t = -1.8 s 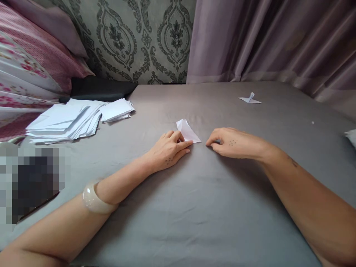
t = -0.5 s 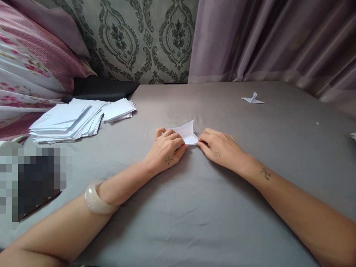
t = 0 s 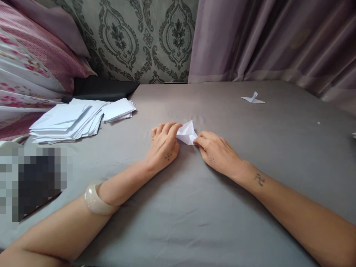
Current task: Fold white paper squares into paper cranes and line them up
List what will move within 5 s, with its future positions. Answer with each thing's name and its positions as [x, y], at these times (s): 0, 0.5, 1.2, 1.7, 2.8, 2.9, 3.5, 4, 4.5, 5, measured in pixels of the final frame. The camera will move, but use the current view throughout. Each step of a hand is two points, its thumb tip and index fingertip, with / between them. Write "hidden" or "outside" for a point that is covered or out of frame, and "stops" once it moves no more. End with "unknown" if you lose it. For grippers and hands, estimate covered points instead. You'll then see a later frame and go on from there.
partly folded white origami paper: [187, 133] [191, 133] [192, 134] [187, 128] [187, 133] [187, 133] [185, 135] [187, 133] [187, 131] [180, 123]
left hand: [176, 141]/[182, 127] [189, 146]/[192, 144] [195, 154]/[199, 146] [185, 138]/[180, 128] [183, 143]/[184, 145] [185, 146]/[184, 146] [170, 138]/[175, 136] [170, 143]/[184, 135] [180, 133]/[180, 126] [174, 124]/[166, 116]
right hand: [201, 144]/[195, 147] [203, 149]/[198, 154] [215, 147]/[212, 152] [200, 136]/[199, 138] [198, 144]/[192, 147] [198, 145]/[192, 146] [202, 136]/[198, 133] [199, 142]/[188, 137] [198, 132]/[197, 130] [197, 130]/[204, 116]

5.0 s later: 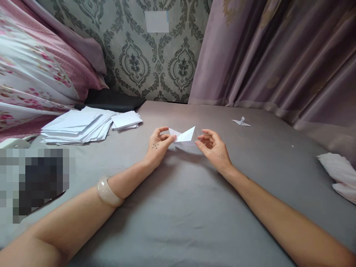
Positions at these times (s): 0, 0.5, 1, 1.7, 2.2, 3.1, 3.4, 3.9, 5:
partly folded white origami paper: [182, 136] [185, 141] [190, 144] [193, 140] [189, 140] [195, 152] [195, 149] stops
left hand: [178, 136]/[170, 129] [179, 136]/[172, 126] [185, 145]/[187, 142] [182, 145]/[186, 144] [181, 141]/[184, 140] [186, 147]/[191, 148] [186, 144]/[186, 136] [190, 147]/[189, 140] [188, 145]/[188, 143]
right hand: [196, 142]/[202, 132] [195, 141]/[193, 138] [197, 146]/[195, 142] [203, 146]/[200, 146] [199, 148]/[197, 150] [197, 154]/[200, 148] [201, 148]/[205, 145] [200, 146]/[206, 147] [201, 148]/[200, 143]

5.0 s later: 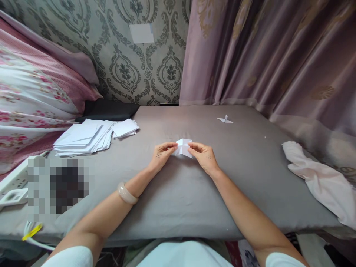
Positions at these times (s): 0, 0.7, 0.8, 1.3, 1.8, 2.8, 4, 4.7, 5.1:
partly folded white origami paper: [184, 148] [182, 149] [182, 150] [181, 156] [182, 154] [177, 146] [183, 156] stops
left hand: [178, 147]/[178, 145] [179, 150]/[180, 150] [180, 150]/[180, 150] [182, 152]/[180, 149] [182, 150]/[180, 151] [178, 146]/[174, 146] [184, 153]/[182, 158] [187, 159]/[185, 158] [186, 158]/[184, 159]
right hand: [187, 149]/[187, 145] [186, 149]/[186, 149] [186, 149]/[185, 149] [182, 153]/[181, 153] [183, 151]/[184, 148] [183, 145]/[182, 150] [183, 147]/[183, 152] [187, 145]/[188, 150] [186, 147]/[186, 153]

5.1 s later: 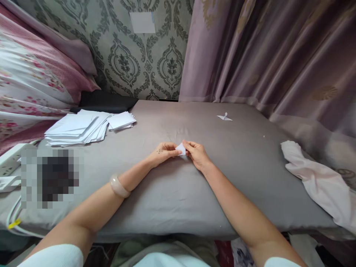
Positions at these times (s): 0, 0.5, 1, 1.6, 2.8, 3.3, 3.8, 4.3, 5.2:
partly folded white origami paper: [181, 149] [155, 131] [161, 135] [170, 138] stops
left hand: [182, 153]/[180, 153] [160, 133]/[158, 135] [164, 138]/[159, 142] [172, 142]/[170, 144] [164, 141]/[170, 141] [167, 142]/[170, 142] [168, 139]/[169, 141] [168, 139]/[168, 141] [166, 146]/[171, 145]
right hand: [182, 141]/[182, 147] [175, 151]/[173, 151] [174, 154]/[170, 154] [176, 150]/[177, 144] [175, 141]/[171, 143] [176, 143]/[173, 142] [176, 139]/[175, 142] [176, 139]/[176, 142] [179, 143]/[171, 141]

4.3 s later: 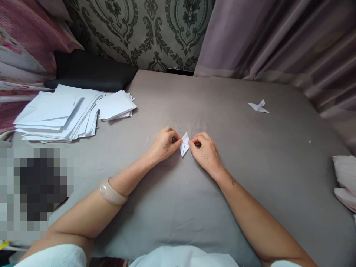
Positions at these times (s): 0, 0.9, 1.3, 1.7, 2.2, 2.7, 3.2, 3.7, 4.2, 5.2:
partly folded white origami paper: [185, 144] [185, 143] [185, 143] [186, 142] [182, 136] [187, 143] [186, 148] stops
left hand: [181, 141]/[180, 143] [177, 151]/[183, 148] [179, 151]/[183, 149] [188, 152]/[186, 148] [177, 135]/[181, 141] [186, 139]/[185, 137] [180, 146]/[185, 144] [180, 148]/[183, 148] [182, 144]/[180, 147] [180, 152]/[184, 151]
right hand: [191, 142]/[191, 146] [195, 150]/[184, 143] [198, 151]/[188, 148] [202, 146]/[192, 145] [194, 140]/[196, 135] [191, 142]/[194, 135] [192, 147]/[188, 144] [192, 150]/[189, 152] [192, 146]/[192, 150] [194, 153]/[186, 147]

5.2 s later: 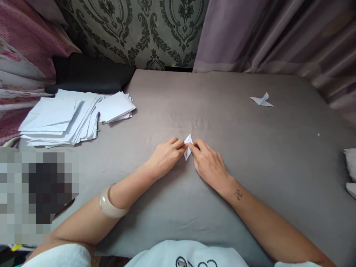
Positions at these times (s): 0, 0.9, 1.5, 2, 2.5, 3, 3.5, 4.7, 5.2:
partly folded white origami paper: [188, 146] [187, 147] [189, 148] [189, 148] [202, 145] [193, 149] [200, 152] [194, 153] [194, 155]
left hand: [182, 152]/[185, 150] [181, 143]/[181, 143] [185, 146]/[182, 146] [190, 153]/[188, 140] [199, 153]/[198, 150] [191, 150]/[189, 149] [194, 155]/[196, 153] [197, 157]/[188, 150] [195, 155]/[193, 153]
right hand: [195, 152]/[188, 146] [198, 156]/[191, 152] [198, 146]/[195, 138] [196, 149]/[194, 148] [205, 153]/[202, 149] [203, 156]/[201, 154] [205, 153]/[200, 151] [195, 158]/[191, 153] [195, 157]/[192, 152]

